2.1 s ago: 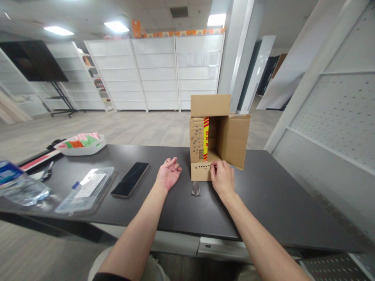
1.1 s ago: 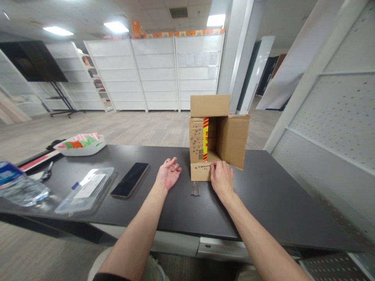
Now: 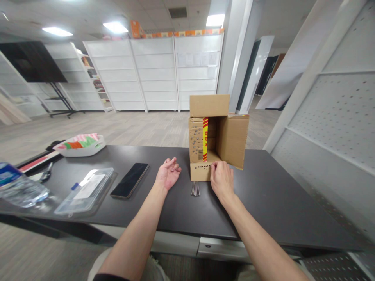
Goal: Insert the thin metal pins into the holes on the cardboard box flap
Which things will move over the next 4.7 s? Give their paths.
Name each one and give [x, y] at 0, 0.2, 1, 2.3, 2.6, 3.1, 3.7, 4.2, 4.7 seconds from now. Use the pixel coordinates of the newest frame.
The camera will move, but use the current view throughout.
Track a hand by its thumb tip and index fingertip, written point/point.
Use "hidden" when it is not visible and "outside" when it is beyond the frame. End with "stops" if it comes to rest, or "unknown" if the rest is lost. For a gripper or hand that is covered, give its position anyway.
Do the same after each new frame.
thin metal pin: [211, 165] [211, 166] [211, 166] [210, 165] [210, 165] [210, 164] [205, 167] [201, 174] [199, 176]
right hand: [214, 166]/[213, 167] [214, 166]/[213, 167] [213, 167]/[212, 168] [213, 167]/[211, 166] [213, 167]/[211, 166] [213, 167]/[211, 166] [207, 170]/[206, 169] [203, 175]/[203, 176] [202, 177]/[202, 179]

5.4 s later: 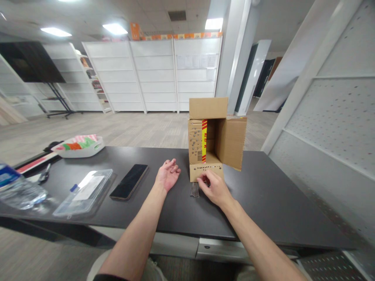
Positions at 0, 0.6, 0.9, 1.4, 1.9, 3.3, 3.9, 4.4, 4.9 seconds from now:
thin metal pin: [198, 179] [197, 183] [197, 184] [198, 186] [199, 191] [197, 192] [198, 192] [199, 190] hidden
right hand: [200, 180]/[200, 181] [199, 184]/[200, 186] [200, 186]/[200, 188] [202, 188]/[201, 190] [204, 194]/[201, 195] [204, 198]/[200, 197] [203, 197]/[200, 196] [205, 187]/[203, 189] [211, 173]/[209, 173]

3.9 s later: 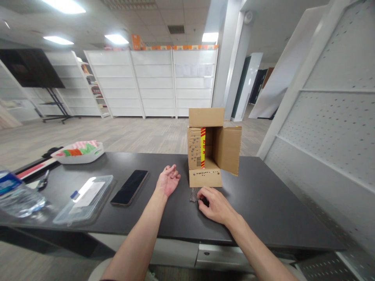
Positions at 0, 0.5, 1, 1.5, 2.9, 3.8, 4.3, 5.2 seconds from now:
right hand: [203, 202]/[199, 201] [205, 192]/[203, 194] [210, 178]/[208, 178] [212, 174]/[209, 170] stops

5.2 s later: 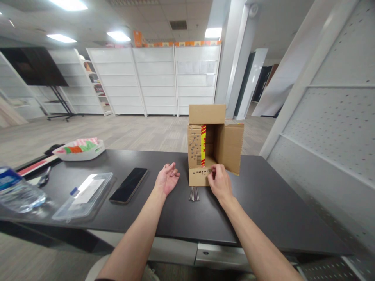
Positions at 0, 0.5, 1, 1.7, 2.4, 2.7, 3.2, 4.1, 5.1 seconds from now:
thin metal pin: [210, 172] [210, 172] [210, 172] [210, 171] [210, 170] [210, 171] [209, 172] [210, 173] [202, 189]
right hand: [213, 173]/[211, 170] [213, 173]/[211, 172] [213, 174]/[212, 172] [213, 173]/[211, 172] [213, 173]/[210, 171] [213, 172]/[211, 171] [211, 175]/[209, 173] [211, 175]/[209, 173] [204, 191]/[203, 192]

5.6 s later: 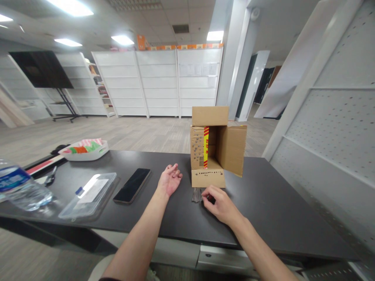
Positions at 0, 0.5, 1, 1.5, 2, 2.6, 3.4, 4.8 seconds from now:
right hand: [206, 198]/[204, 199] [207, 200]/[203, 202] [207, 202]/[204, 205] [207, 202]/[203, 205] [206, 202]/[203, 204] [202, 203]/[197, 199] [195, 204]/[191, 197] [196, 203]/[191, 197]

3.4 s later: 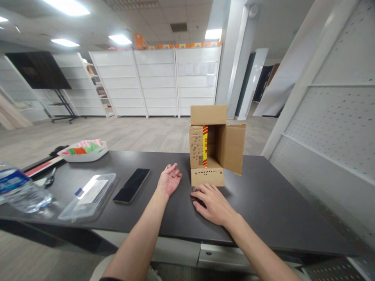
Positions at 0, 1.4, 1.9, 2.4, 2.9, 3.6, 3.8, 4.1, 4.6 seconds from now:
bunch of thin metal pins: [196, 198] [197, 198] [197, 198] [199, 199] [201, 199] [204, 200] stops
right hand: [195, 203]/[191, 197] [195, 203]/[191, 197] [196, 202]/[192, 197] [197, 201]/[193, 197] [199, 201]/[195, 198] [201, 201]/[199, 199] stops

